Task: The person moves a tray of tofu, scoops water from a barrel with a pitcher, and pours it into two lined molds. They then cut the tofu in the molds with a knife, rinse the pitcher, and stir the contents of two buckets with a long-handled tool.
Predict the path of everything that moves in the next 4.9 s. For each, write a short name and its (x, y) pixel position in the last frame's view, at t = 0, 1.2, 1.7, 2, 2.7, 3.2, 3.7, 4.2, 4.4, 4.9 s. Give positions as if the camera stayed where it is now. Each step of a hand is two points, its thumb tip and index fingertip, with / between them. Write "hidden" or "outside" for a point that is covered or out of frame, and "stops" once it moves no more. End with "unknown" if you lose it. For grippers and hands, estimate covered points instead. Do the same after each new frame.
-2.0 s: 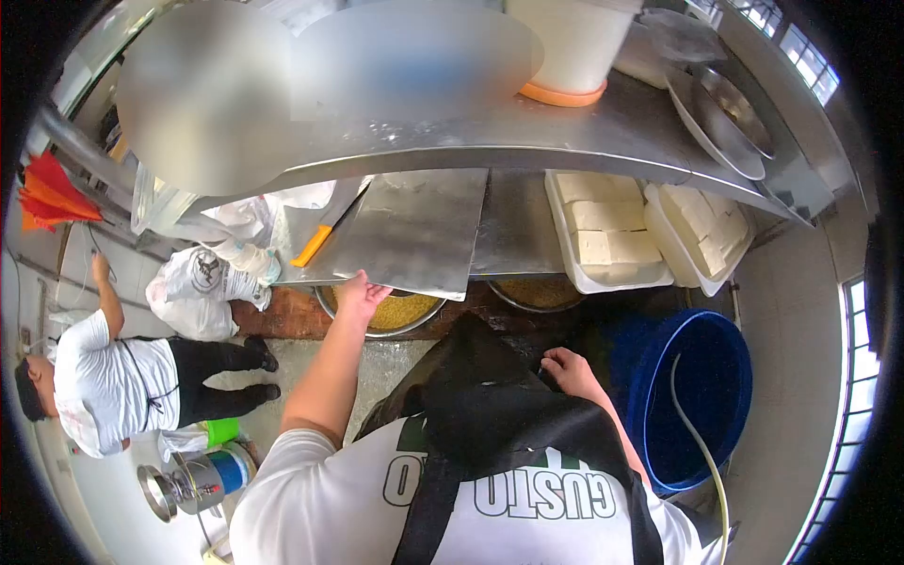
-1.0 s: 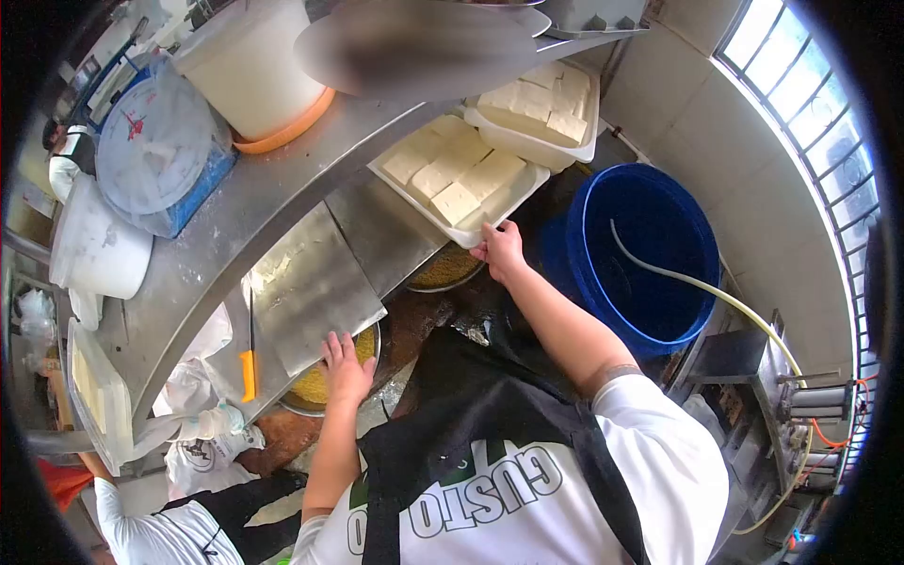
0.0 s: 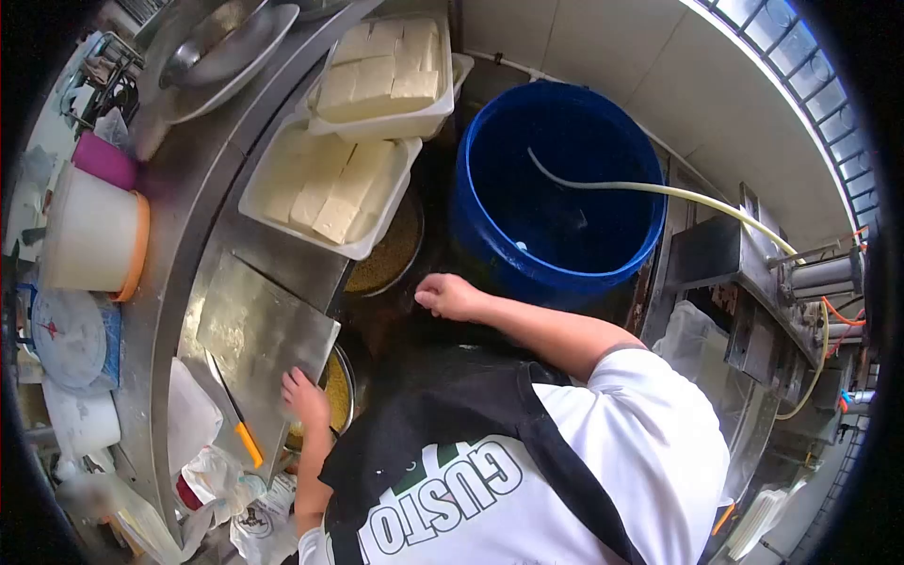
flat metal sheet: (266, 333) (243, 372) (246, 363) stops
left hand: (314, 383)/(294, 365) (279, 404)/(254, 390) (328, 377)/(319, 370) (336, 378)/(337, 373) (374, 448)/(371, 449) (390, 515)/(387, 511) (392, 541)/(391, 539) (385, 515)/(385, 520) (378, 507)/(379, 504) (372, 512)/(368, 507)
right hand: (416, 293)/(421, 295) (412, 312)/(417, 307) (421, 306)/(425, 300) (421, 303)/(430, 298) (394, 352)/(400, 349) (386, 469)/(386, 457) (388, 491)/(386, 479) (377, 459)/(377, 448) (377, 444)/(378, 432) (374, 427)/(376, 416)

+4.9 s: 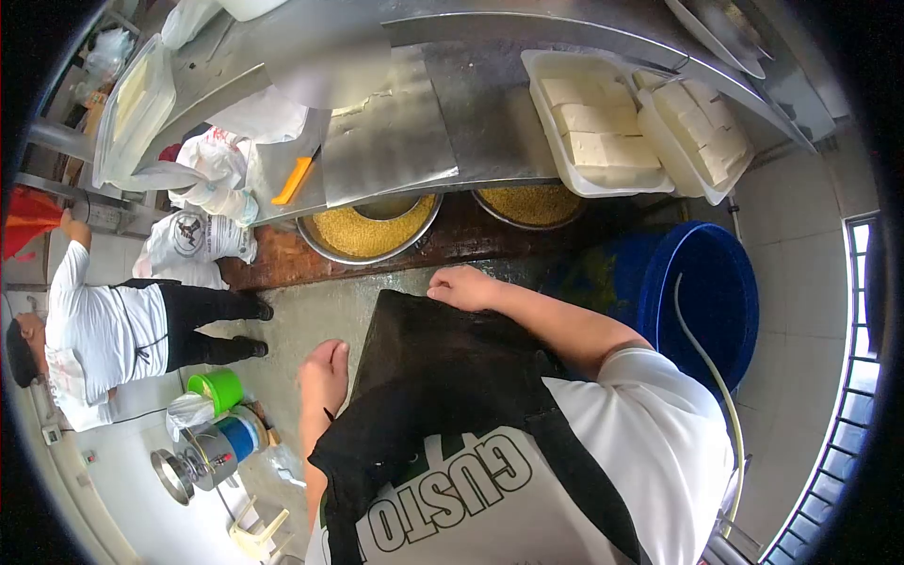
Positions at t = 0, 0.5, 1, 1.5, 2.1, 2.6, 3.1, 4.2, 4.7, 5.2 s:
left hand: (339, 348)/(339, 339) (362, 354)/(356, 355) (367, 343)/(371, 336) (363, 346)/(360, 349) (361, 405)/(360, 403) (336, 492)/(337, 492) (341, 546)/(343, 549) outside outside outside
right hand: (429, 292)/(434, 286) (426, 316)/(431, 308) (446, 288)/(452, 285) (421, 292)/(425, 288) (357, 333)/(359, 328) (302, 447)/(304, 439) (299, 508)/(300, 501) (263, 561)/(265, 554) outside outside

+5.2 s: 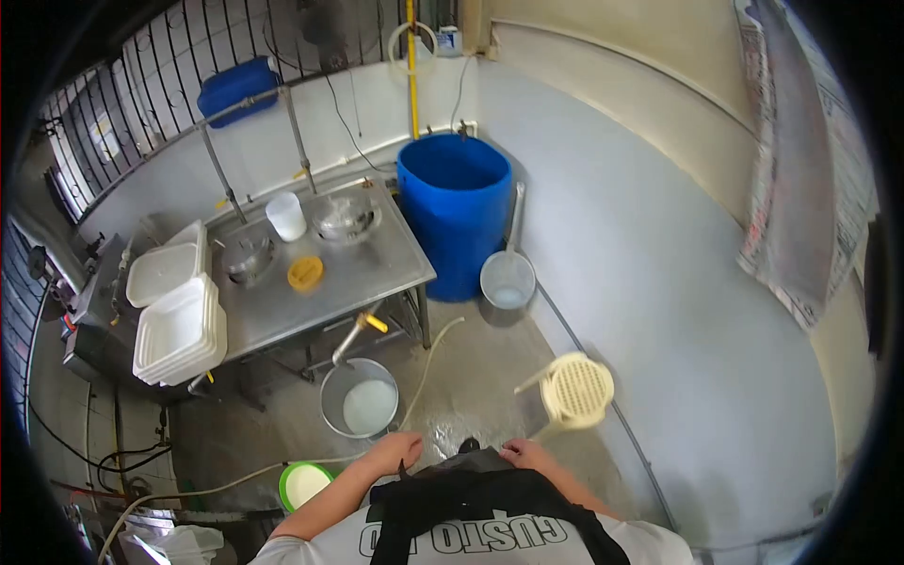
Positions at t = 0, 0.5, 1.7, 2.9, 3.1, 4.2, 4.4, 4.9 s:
left hand: (421, 444)/(417, 443) (439, 334)/(429, 339) (417, 232)/(413, 240) (473, 365)/(474, 372) (460, 347)/(461, 356) (451, 310)/(450, 320) (434, 303)/(432, 314) (439, 311)/(434, 321)
right hand: (501, 450)/(504, 447) (514, 324)/(516, 327) (423, 202)/(425, 207) (361, 226)/(358, 227) (361, 222)/(365, 222) (357, 216)/(363, 213) (355, 215)/(359, 214) (360, 221)/(362, 214)

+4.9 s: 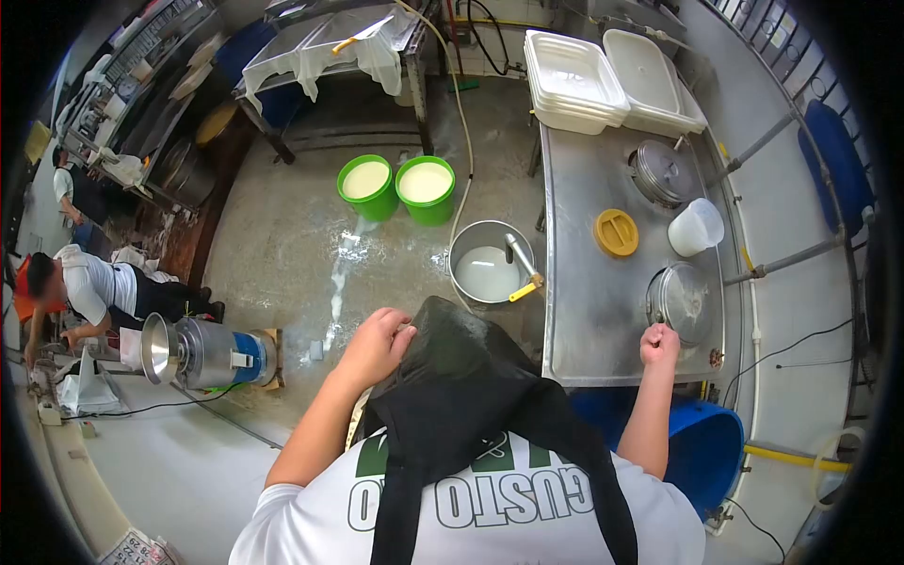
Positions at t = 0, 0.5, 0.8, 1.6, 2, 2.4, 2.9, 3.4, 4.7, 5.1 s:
white plastic pitcher jug: (671, 460) (671, 460) (671, 460) (671, 460) (651, 455) (642, 470) (635, 471) (627, 471) (381, 337) (276, 277)
left hand: (412, 328)/(412, 320) (397, 315)/(391, 319) (383, 315)/(381, 330) (495, 341)/(490, 332) (674, 345)/(667, 317) (660, 344)/(660, 324) (656, 346)/(664, 322) (661, 344)/(660, 325) (337, 327)/(338, 327) (280, 293)/(284, 298)
right hand: (657, 322)/(663, 327) (675, 320)/(682, 320) (525, 316)/(534, 319) (625, 419)/(625, 415) (636, 467)/(638, 465) (621, 450)/(622, 452) (617, 452)/(617, 456) (644, 472)/(640, 471) (412, 340)/(410, 325) (287, 266)/(289, 257)

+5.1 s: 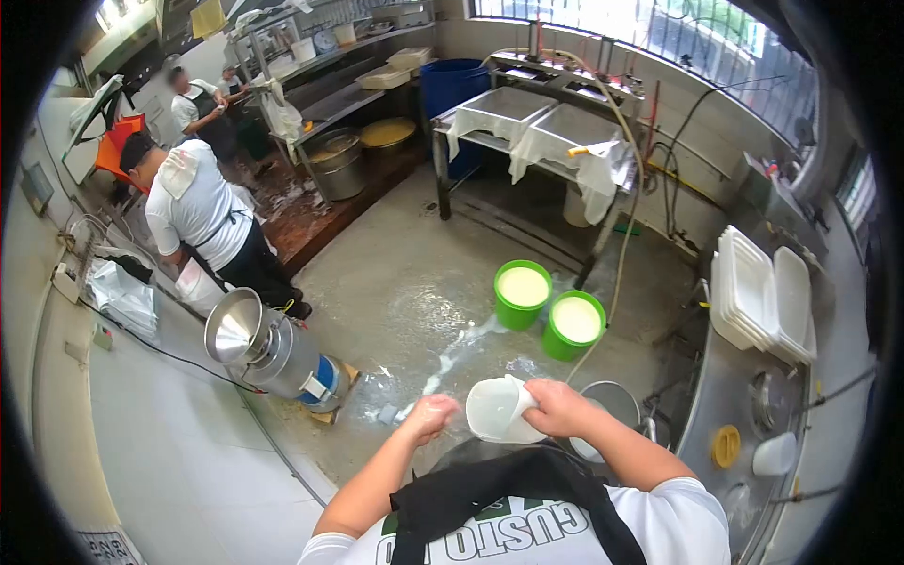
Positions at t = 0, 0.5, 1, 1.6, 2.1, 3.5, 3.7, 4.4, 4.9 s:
white plastic pitcher jug: (503, 410) (463, 272) (434, 191) (446, 116) (476, 74) (540, 87) (543, 80) (491, 79) (497, 109)
left hand: (456, 397)/(458, 405) (389, 330)/(382, 337) (370, 222)/(369, 227) (412, 152)/(411, 149) (489, 97)/(491, 95) (459, 120)/(459, 123) (445, 108)/(446, 109) (479, 87)/(480, 89) (470, 109)/(469, 101)
right hand: (527, 408)/(527, 396) (476, 275)/(483, 268) (442, 195)/(451, 191) (452, 117)/(461, 112) (479, 65)/(489, 63) (546, 63)/(553, 69) (547, 62)/(559, 64) (484, 63)/(494, 61) (483, 91)/(490, 94)

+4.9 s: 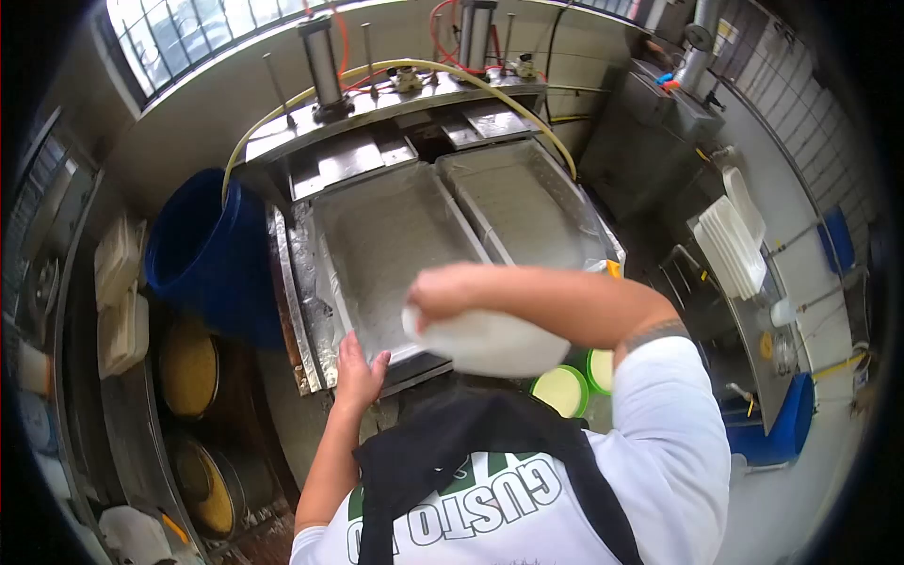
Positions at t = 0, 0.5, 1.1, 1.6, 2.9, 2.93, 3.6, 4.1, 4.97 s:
white plastic pitcher jug: (487, 339) (556, 247) (311, 310) (296, 326) (289, 255) stops
long knife with orange handle: (612, 263) (612, 263) (612, 263) (612, 263) (569, 184) (553, 183) (291, 395) (254, 477) (163, 508)
left hand: (385, 353)/(349, 328) (401, 367)/(353, 330) (372, 358)/(330, 327) (303, 341)/(286, 337) (392, 358)/(360, 346) (395, 360)/(363, 348) (343, 467)/(325, 463) (290, 523)/(282, 527) (178, 506)/(187, 515)
right hand: (422, 327)/(420, 308) (538, 193)/(545, 178) (354, 293)/(368, 249) (359, 350)/(349, 320) (546, 214)/(547, 206) (529, 217)/(529, 208) (315, 462)/(302, 453) (303, 499)/(296, 479) (198, 429)/(198, 416)

